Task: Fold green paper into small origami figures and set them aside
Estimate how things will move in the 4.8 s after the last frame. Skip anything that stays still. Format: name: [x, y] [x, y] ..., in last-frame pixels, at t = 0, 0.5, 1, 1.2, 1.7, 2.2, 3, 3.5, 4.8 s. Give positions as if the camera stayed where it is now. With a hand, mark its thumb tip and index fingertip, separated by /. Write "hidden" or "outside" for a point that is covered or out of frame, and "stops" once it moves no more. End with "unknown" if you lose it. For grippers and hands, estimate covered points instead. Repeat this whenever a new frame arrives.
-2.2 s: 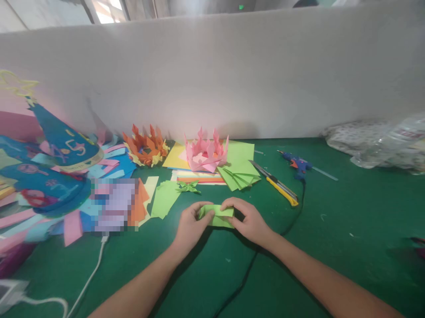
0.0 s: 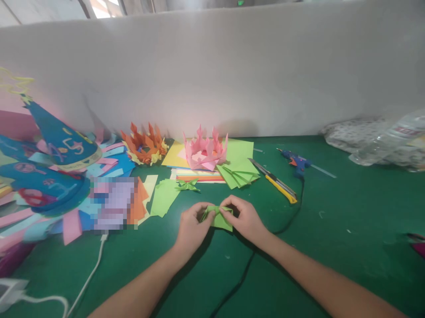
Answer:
right hand: [223, 208]/[222, 211] [223, 208]/[224, 210] [224, 211]/[223, 211] [225, 214]/[220, 208] [224, 216]/[221, 205] [225, 210]/[223, 202] [223, 212]/[221, 211] [225, 213]/[225, 213] [224, 211]/[225, 212]

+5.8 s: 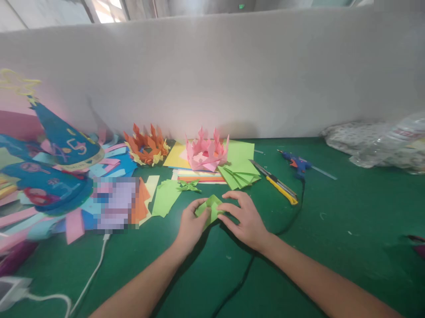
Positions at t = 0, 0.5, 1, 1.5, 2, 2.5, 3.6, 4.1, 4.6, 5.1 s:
folded green origami paper: [211, 209] [212, 211] [211, 213] [210, 213] [210, 212] [211, 211] [213, 214] [214, 216] [215, 222] [216, 225]
left hand: [211, 206]/[210, 201] [211, 207]/[211, 204] [213, 206]/[210, 206] [210, 207]/[208, 204] [213, 210]/[207, 203] [214, 210]/[206, 203] [216, 213]/[207, 204] [218, 212]/[212, 204] [217, 207]/[216, 206] [216, 209]/[215, 211]
right hand: [223, 214]/[218, 208] [225, 207]/[224, 210] [224, 212]/[220, 210] [223, 222]/[219, 222] [225, 219]/[221, 221] [221, 227]/[218, 217] [222, 208]/[225, 216] [220, 207]/[231, 218] [220, 212]/[231, 222] [221, 216]/[232, 225]

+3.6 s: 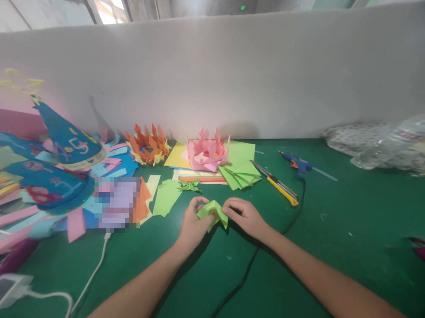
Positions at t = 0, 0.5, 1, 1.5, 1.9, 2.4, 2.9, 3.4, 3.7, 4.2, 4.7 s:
folded green origami paper: [214, 214] [214, 215] [215, 222] [216, 225] stops
left hand: [216, 213]/[208, 204] [219, 212]/[213, 204] [218, 207]/[216, 206] [217, 209]/[216, 211] [219, 211]/[215, 213] [217, 209]/[209, 209] [218, 214]/[215, 215] stops
right hand: [222, 208]/[226, 216] [221, 207]/[232, 219] [221, 212]/[231, 222] [222, 216]/[232, 225] [223, 213]/[229, 222] [225, 210]/[229, 219] [222, 212]/[224, 215] [222, 211]/[225, 216] [222, 212]/[224, 217] [221, 212]/[221, 214] [222, 212]/[221, 216]

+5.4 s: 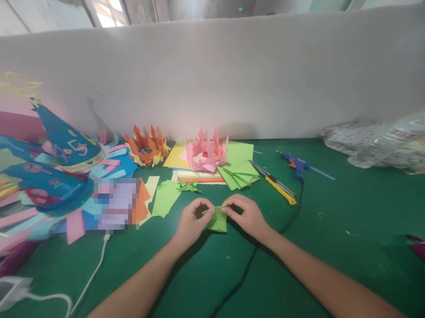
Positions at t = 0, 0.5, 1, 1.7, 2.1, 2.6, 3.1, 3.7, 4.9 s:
folded green origami paper: [218, 220] [219, 224] [220, 224] [222, 216] [228, 219] [221, 203] [218, 215] [216, 211] [219, 215]
left hand: [215, 209]/[212, 210] [215, 211]/[214, 213] [216, 213]/[216, 213] [217, 210]/[219, 212] [221, 222]/[227, 213] [215, 209]/[217, 197] [212, 207]/[215, 202] [211, 204]/[200, 201] [214, 211]/[217, 206]
right hand: [222, 208]/[222, 210] [222, 210]/[222, 214] [223, 208]/[219, 210] [228, 202]/[227, 199] [228, 201]/[230, 201] [226, 206]/[228, 191] [223, 207]/[220, 209] [227, 211]/[223, 204] [224, 208]/[221, 208]

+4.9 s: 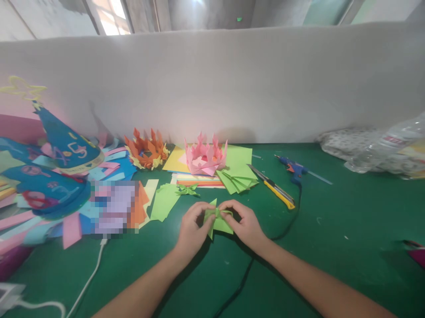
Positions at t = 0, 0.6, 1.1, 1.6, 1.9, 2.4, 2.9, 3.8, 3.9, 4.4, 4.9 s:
folded green origami paper: [218, 219] [219, 221] [218, 222] [218, 221] [218, 223] [213, 216] [209, 211] stops
left hand: [212, 215]/[216, 210] [215, 217]/[219, 213] [217, 220]/[209, 206] [216, 222]/[209, 210] [216, 222]/[209, 210] [213, 214]/[204, 205] [210, 208]/[206, 200] [212, 208]/[206, 200] [215, 212]/[206, 199] [215, 213]/[208, 200] [215, 211]/[211, 203]
right hand: [223, 212]/[220, 212] [223, 212]/[221, 213] [224, 215]/[220, 215] [222, 221]/[221, 206] [225, 216]/[225, 201] [223, 214]/[225, 201] [216, 217]/[218, 206] [220, 219]/[217, 223] [220, 220]/[215, 223] [219, 218]/[217, 221] [221, 218]/[213, 217]

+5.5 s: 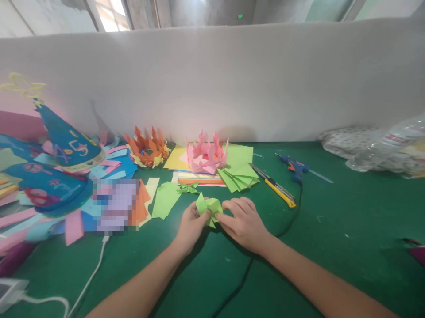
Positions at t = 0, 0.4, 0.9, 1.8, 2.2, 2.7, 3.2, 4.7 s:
folded green origami paper: [209, 209] [208, 208] [209, 214] [211, 214] [211, 214] [215, 216] stops
left hand: [215, 209]/[212, 202] [213, 208]/[207, 198] [217, 215]/[206, 198] [219, 213]/[214, 209] [216, 210]/[211, 209] [214, 207]/[207, 207] [218, 213]/[212, 209] [203, 222]/[216, 228]
right hand: [221, 218]/[218, 218] [220, 223]/[216, 213] [220, 214]/[219, 214] [220, 212]/[226, 220] [219, 214]/[228, 223] [223, 213]/[231, 221] [221, 211]/[228, 220] [231, 217]/[221, 221]

